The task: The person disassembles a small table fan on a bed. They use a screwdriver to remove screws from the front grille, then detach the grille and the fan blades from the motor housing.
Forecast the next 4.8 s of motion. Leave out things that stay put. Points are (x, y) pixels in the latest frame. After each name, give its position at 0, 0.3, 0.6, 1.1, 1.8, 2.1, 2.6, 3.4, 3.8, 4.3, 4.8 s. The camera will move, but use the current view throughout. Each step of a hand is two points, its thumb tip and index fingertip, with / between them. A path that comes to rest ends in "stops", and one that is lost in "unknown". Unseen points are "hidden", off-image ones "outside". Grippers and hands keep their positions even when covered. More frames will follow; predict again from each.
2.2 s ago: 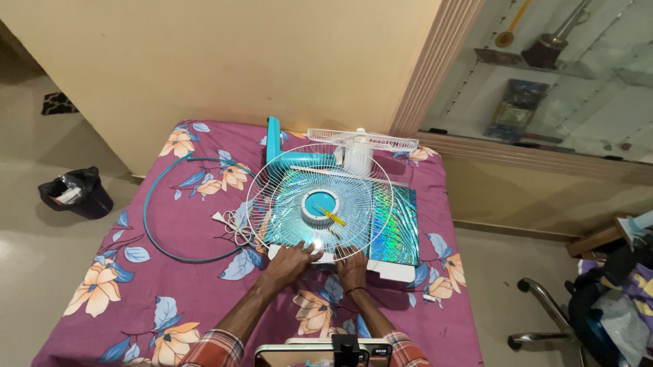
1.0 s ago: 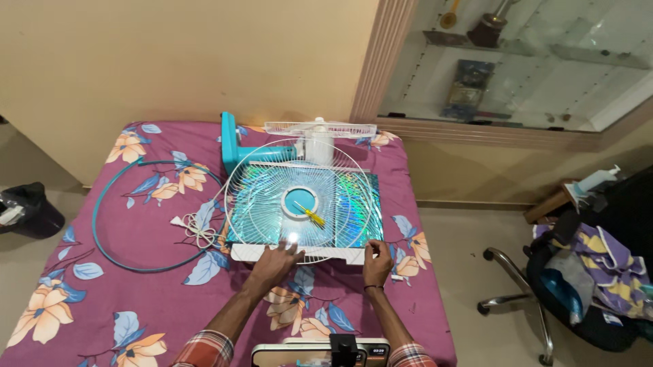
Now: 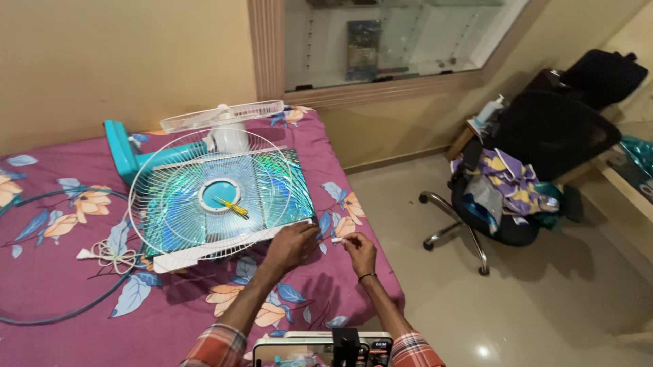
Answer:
white wire fan grille with blue center cap: (219, 195) (219, 195) (219, 195) (219, 195) (219, 195) (219, 195) (219, 195) (228, 195) (234, 197) stops
yellow-handled screwdriver: (235, 208) (235, 208) (235, 208) (235, 208) (235, 208) (235, 208) (235, 208) (240, 209) (243, 210) (255, 180) (253, 178)
left hand: (319, 243)/(319, 230) (332, 255)/(334, 244) (326, 263)/(329, 247) (329, 254)/(328, 240) (329, 242)/(329, 229) (333, 236)/(336, 221) (304, 208)/(305, 196) (192, 210)/(183, 193) (219, 207)/(208, 184) (241, 213)/(210, 184) (244, 213)/(205, 188)
right hand: (342, 241)/(344, 240) (359, 257)/(360, 253) (353, 261)/(355, 259) (352, 250)/(348, 248) (354, 248)/(351, 245) (357, 247)/(355, 243) (329, 226)/(327, 223) (245, 218)/(250, 205) (252, 213)/(254, 208) (260, 174)/(262, 175) (254, 172)/(257, 171)

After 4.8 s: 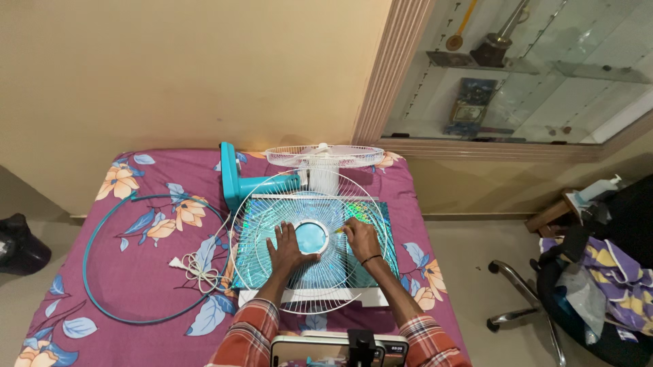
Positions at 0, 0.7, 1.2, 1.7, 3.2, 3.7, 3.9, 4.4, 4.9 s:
right hand: (343, 225)/(346, 224) (342, 228)/(345, 227) (344, 227)/(345, 228) (343, 228)/(345, 229) (338, 234)/(332, 229) (331, 231)/(337, 230) (333, 230)/(334, 230) (336, 231)/(331, 232) (344, 233)/(339, 233)

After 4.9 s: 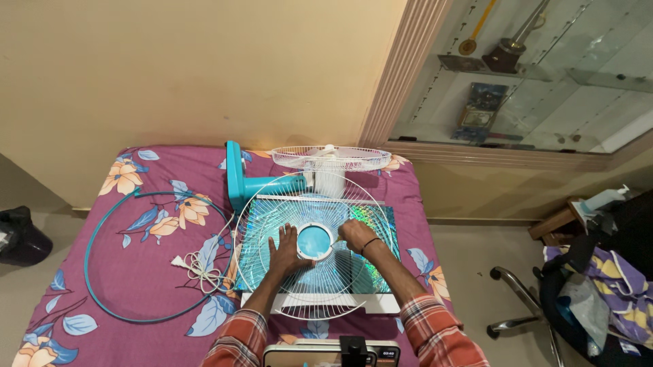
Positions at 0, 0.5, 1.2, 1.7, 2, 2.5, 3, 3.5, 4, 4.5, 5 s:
yellow-handled screwdriver: (338, 240) (337, 238) (335, 241) (336, 242) (335, 243) (342, 242) (349, 242) (347, 250) (344, 250) (340, 245) (345, 247)
left hand: (315, 267)/(292, 228) (315, 267)/(294, 225) (307, 264)/(298, 222) (324, 265)/(296, 229) (323, 266)/(299, 225) (322, 268)/(302, 225) (317, 264)/(299, 225) (324, 260)/(296, 227) stops
right hand: (349, 238)/(344, 238) (347, 239)/(342, 239) (347, 240)/(337, 240) (338, 240)/(337, 239) (339, 242)/(334, 241) (336, 248)/(332, 248) (349, 242)/(355, 241) (349, 244)/(349, 252) (347, 246)/(350, 251) (341, 243)/(344, 243) (348, 243)/(351, 246)

